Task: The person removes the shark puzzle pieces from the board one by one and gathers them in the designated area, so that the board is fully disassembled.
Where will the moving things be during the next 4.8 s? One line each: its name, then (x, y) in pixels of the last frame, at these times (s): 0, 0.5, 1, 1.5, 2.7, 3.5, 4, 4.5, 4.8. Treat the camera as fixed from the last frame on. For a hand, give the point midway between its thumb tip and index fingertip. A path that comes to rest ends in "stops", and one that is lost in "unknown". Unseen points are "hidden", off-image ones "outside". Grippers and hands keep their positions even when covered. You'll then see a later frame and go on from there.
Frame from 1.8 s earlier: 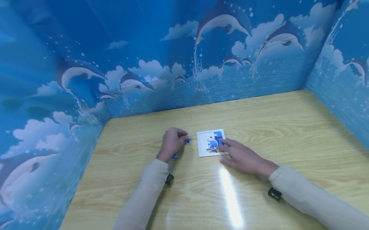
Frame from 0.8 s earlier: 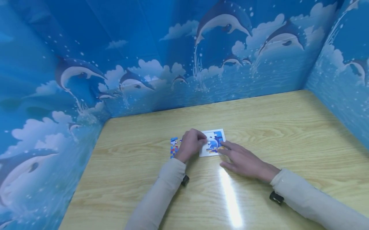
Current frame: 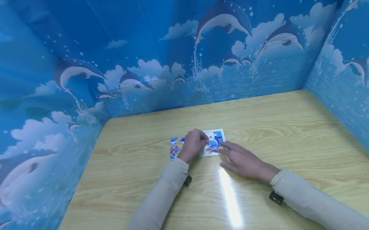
light blue and white shark puzzle piece: (212, 143) (212, 142) (211, 142) (208, 143) (185, 147) (185, 149) stops
left hand: (208, 141) (208, 140) (208, 140) (204, 139) (182, 145) (181, 147) (183, 146) (182, 146) (187, 145)

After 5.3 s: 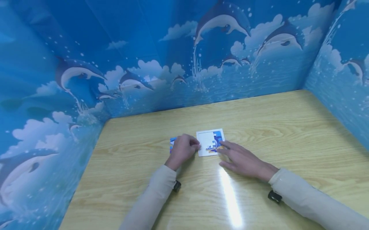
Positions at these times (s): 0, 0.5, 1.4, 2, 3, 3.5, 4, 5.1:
dark blue, white and orange puzzle piece: (212, 149) (212, 149) (212, 149) (210, 149) (194, 150) (188, 155) (185, 158) (186, 159)
left hand: (199, 145) (206, 148) (209, 148) (206, 147) (190, 148) (183, 151) (180, 154) (182, 157)

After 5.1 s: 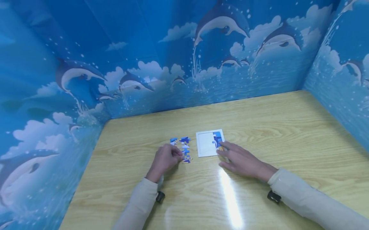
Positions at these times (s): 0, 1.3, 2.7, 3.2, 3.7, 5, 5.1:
sky blue corner puzzle piece: (217, 135) (217, 135) (218, 134) (217, 134) (218, 134) (200, 136) (198, 136)
left hand: (182, 158) (202, 141) (215, 139) (215, 137) (215, 137) (197, 139) (196, 139)

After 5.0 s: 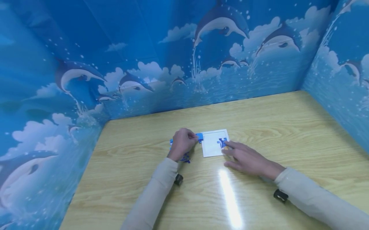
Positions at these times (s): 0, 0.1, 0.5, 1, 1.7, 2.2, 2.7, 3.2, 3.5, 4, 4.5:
left hand: (197, 139) (196, 139) (193, 141) (193, 142) (193, 142) (202, 140) (213, 142) (217, 143) stops

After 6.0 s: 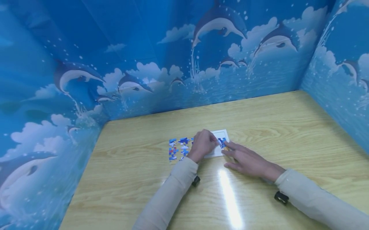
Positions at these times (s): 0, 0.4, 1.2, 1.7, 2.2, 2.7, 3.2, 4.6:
dark blue shark fin puzzle piece: (221, 142) (221, 142) (214, 141) (204, 144) (196, 146) stops
left hand: (218, 143) (217, 144) (209, 142) (199, 144) (192, 148) (192, 151) (192, 150) (221, 147)

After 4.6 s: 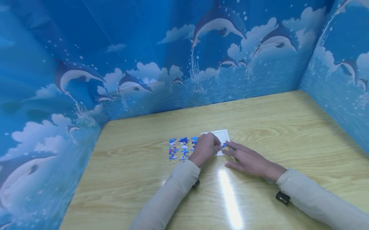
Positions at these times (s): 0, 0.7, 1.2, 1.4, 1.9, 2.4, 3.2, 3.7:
orange and blue corner puzzle piece: (225, 148) (225, 148) (228, 148) (227, 148) (227, 147) (222, 147) (203, 149) (197, 157)
left hand: (221, 147) (222, 147) (224, 148) (223, 148) (223, 147) (218, 146) (199, 148) (193, 154)

